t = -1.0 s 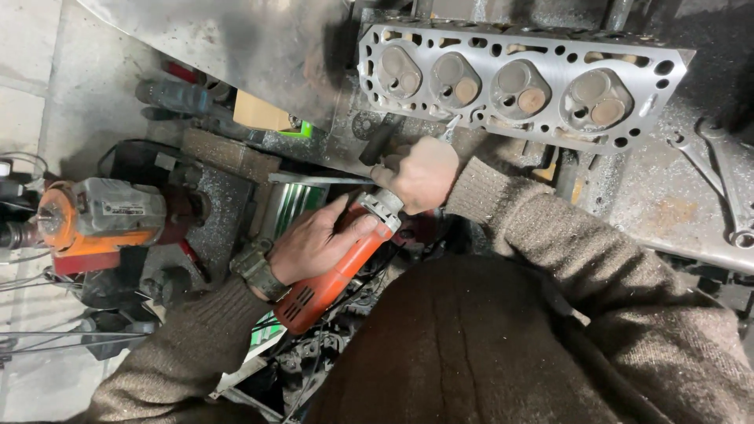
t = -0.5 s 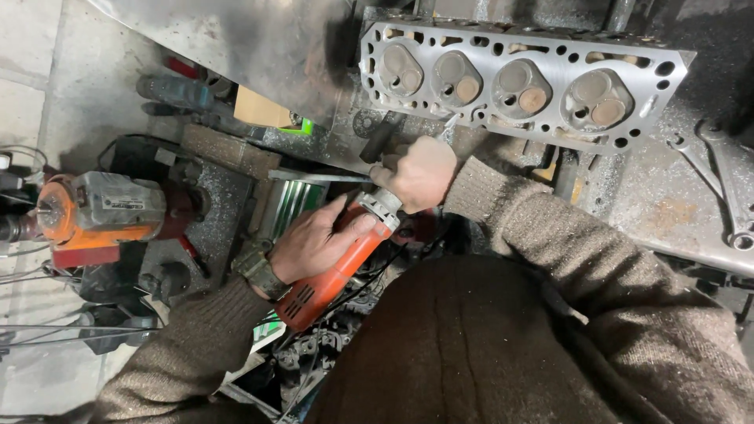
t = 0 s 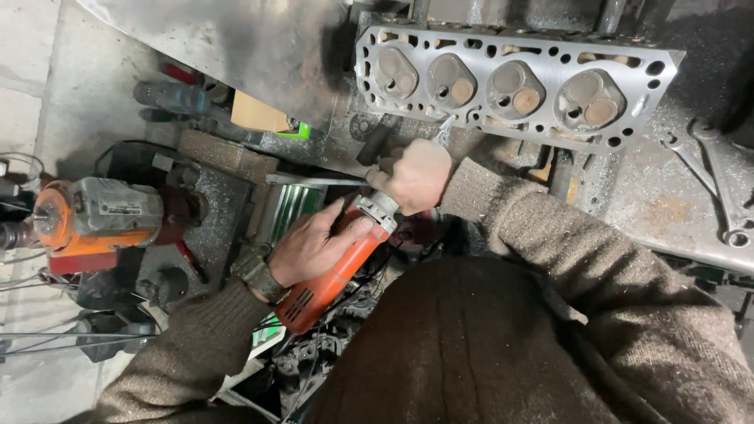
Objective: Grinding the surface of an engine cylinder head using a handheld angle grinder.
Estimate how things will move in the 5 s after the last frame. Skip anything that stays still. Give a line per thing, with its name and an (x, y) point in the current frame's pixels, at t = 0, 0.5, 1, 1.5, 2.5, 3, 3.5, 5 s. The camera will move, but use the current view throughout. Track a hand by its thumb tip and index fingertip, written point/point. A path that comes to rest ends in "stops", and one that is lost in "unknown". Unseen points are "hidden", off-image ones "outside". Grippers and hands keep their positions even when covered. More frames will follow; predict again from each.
orange handheld grinder: (360, 232) (363, 230) (361, 230) (372, 241) (397, 252) (388, 249) (375, 239) (355, 98)
left hand: (368, 220)/(360, 209) (373, 221)/(365, 213) (372, 215)/(367, 216) (380, 264)/(373, 223) (396, 285)/(393, 230) (387, 282)/(382, 230) (376, 264)/(365, 222) (430, 128)/(435, 84)
right hand: (383, 188)/(376, 173) (386, 188)/(376, 173) (381, 189)/(378, 176) (378, 193)/(378, 185) (398, 222)/(410, 223) (372, 224)/(391, 223) (370, 213)/(363, 209) (569, 140)/(579, 129)

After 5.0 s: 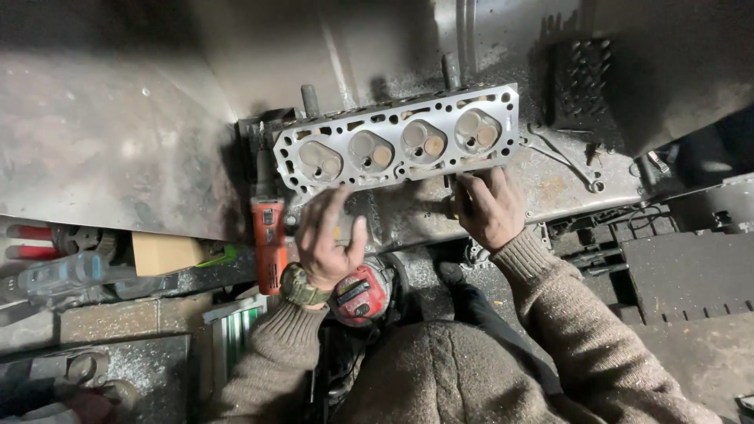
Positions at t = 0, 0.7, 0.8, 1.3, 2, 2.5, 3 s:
left hand: (359, 218)/(348, 185) (364, 197)/(340, 172) (363, 197)/(334, 171) (348, 198)/(312, 178) (384, 210)/(343, 180) (383, 213)/(333, 180) (371, 215)/(332, 185)
right hand: (458, 185)/(460, 175) (462, 183)/(465, 171) (463, 186)/(467, 172) (461, 193)/(472, 182) (455, 204)/(467, 174) (442, 206)/(455, 180) (436, 206)/(448, 184)

